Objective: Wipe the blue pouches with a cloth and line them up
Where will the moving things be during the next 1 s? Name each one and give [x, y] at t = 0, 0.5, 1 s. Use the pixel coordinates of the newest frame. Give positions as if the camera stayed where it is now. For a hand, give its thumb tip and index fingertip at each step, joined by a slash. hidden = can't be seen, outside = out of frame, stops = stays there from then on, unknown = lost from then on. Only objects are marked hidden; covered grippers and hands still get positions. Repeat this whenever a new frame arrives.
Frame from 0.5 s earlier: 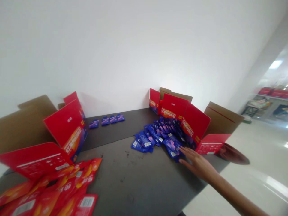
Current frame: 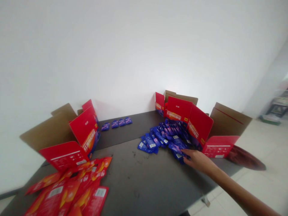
blue pouch: [178, 149] [180, 181] [146, 203]
right hand: [185, 157]/[180, 150] [185, 168]/[180, 169] [162, 184]/[150, 182]

